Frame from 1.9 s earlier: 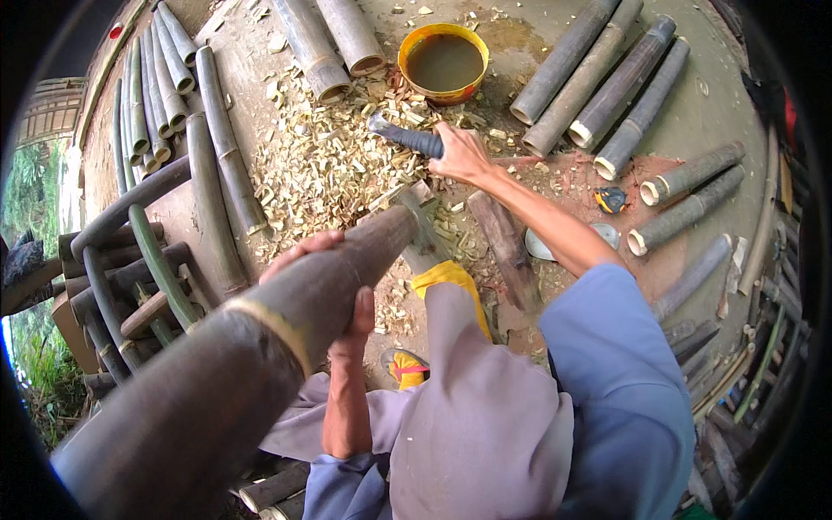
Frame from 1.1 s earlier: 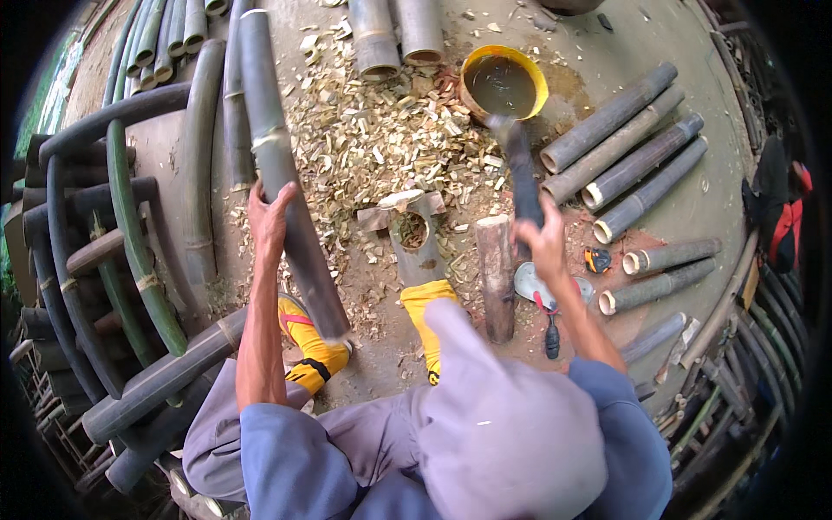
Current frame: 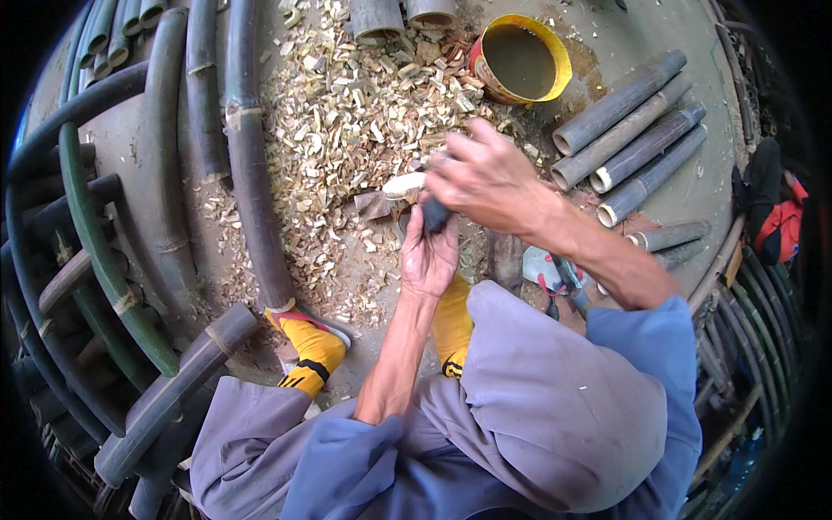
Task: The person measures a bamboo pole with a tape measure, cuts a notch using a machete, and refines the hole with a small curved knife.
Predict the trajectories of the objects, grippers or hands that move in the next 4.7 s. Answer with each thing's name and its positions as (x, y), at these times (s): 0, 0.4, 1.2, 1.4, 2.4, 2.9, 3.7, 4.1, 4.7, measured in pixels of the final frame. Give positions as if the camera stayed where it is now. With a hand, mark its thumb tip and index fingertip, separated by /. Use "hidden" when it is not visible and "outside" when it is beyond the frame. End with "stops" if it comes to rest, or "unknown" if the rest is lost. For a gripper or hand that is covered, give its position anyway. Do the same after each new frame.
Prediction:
small curved knife with black wrapped handle: (435, 212) (477, 230) (477, 233) (463, 215) (452, 221) (476, 243) (388, 263) (354, 219) (358, 256)
left hand: (413, 208)/(429, 195) (465, 216)/(474, 223) (465, 224)/(475, 228) (444, 211)/(460, 201) (432, 218)/(451, 205) (492, 289)/(495, 237) (377, 302)/(366, 286) (315, 221)/(324, 204) (327, 287)/(323, 270)
right hand: (469, 192)/(457, 178) (510, 248)/(511, 224) (507, 260)/(507, 232) (505, 205)/(499, 189) (497, 211)/(489, 196) (496, 272)/(498, 240) (378, 284)/(362, 279) (360, 238)/(350, 199) (358, 269)/(329, 257)

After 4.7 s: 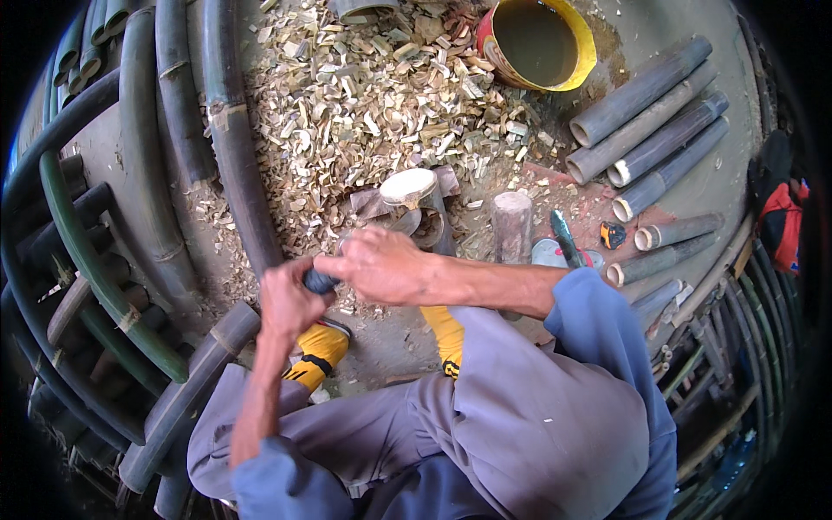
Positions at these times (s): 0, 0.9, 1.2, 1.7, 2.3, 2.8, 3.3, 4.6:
small curved knife with black wrapped handle: (358, 257) (392, 296) (352, 256) (374, 282) (381, 265) (366, 239) (576, 93) (450, 270)
left hand: (327, 290)/(323, 272) (368, 320)/(363, 300) (306, 264)/(312, 249) (347, 318)/(344, 297) (355, 307)/(350, 298) (335, 265)/(324, 254) (506, 310)/(485, 248) (452, 241)/(468, 255)
right hand: (358, 274)/(327, 262) (386, 304)/(358, 293) (355, 273)/(334, 247) (381, 292)/(346, 282) (377, 287)/(353, 284) (387, 255)/(369, 218) (567, 126)/(570, 96) (472, 299)/(449, 255)

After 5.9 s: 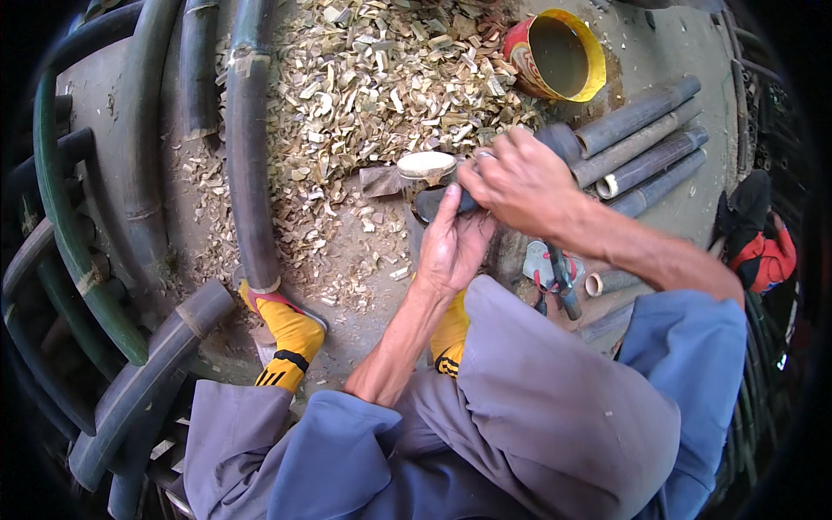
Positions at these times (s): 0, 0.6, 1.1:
small curved knife with black wrapped handle: (458, 199) (454, 172) (360, 209)
left hand: (453, 184)/(476, 169) (461, 260)/(433, 218) (316, 227)/(315, 205)
right hand: (497, 188)/(479, 171) (497, 232)/(511, 162) (365, 231)/(360, 210)

